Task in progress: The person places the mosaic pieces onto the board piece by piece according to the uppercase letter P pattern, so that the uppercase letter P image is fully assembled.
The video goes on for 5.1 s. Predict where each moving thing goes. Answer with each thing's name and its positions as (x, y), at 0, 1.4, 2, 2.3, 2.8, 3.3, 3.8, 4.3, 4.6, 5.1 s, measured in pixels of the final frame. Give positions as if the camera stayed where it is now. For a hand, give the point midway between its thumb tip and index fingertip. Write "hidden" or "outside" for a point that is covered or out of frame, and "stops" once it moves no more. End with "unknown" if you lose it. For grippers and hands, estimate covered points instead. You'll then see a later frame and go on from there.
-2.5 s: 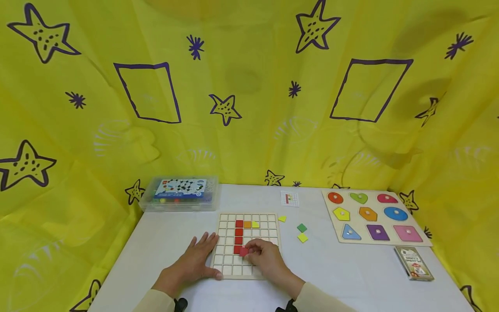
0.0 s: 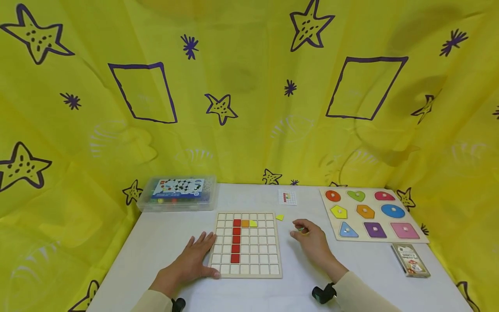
green square mosaic tile: (299, 227) (301, 226) (302, 223) (301, 224) (300, 224) (301, 218) (293, 216) (282, 216) (272, 219) (256, 227)
right hand: (296, 229) (305, 225) (307, 224) (307, 225) (305, 226) (308, 220) (300, 217) (288, 218) (278, 221) (262, 228)

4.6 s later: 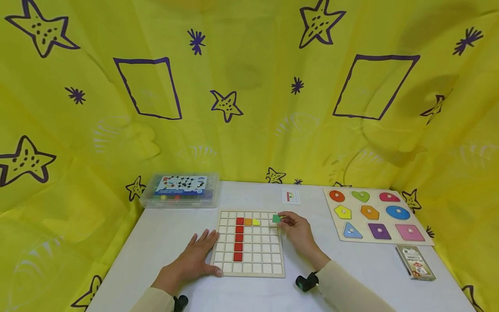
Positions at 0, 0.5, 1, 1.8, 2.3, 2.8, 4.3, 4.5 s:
green square mosaic tile: (276, 218) (260, 226) (250, 231) (247, 238) stops
yellow quarter-circle mosaic tile: (283, 216) (283, 216) (283, 216) (283, 216) (283, 216) (283, 216) (295, 219) (292, 223)
right hand: (282, 220) (265, 227) (255, 234) (253, 239) (255, 236) (268, 226) (295, 221) (296, 224)

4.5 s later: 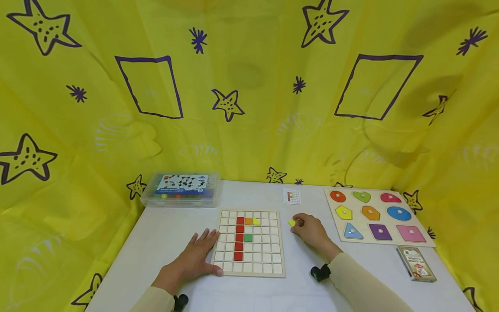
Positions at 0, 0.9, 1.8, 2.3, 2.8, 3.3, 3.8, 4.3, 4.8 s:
yellow quarter-circle mosaic tile: (292, 223) (292, 224) (292, 223) (290, 222) (280, 221) (264, 231) (257, 237) stops
right hand: (297, 224) (296, 227) (295, 226) (295, 222) (285, 222) (268, 231) (261, 237) (260, 238) (262, 233)

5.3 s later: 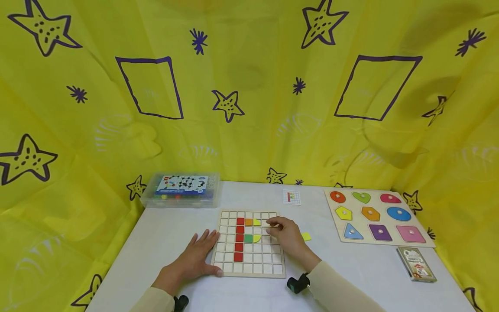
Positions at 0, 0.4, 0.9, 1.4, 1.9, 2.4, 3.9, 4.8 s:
yellow square mosaic tile: (306, 237) (306, 237) (305, 237) (307, 237) (307, 237) (307, 237) (283, 219) (259, 227)
right hand: (271, 227) (291, 225) (308, 232) (311, 239) (312, 240) (313, 239) (288, 220) (263, 227)

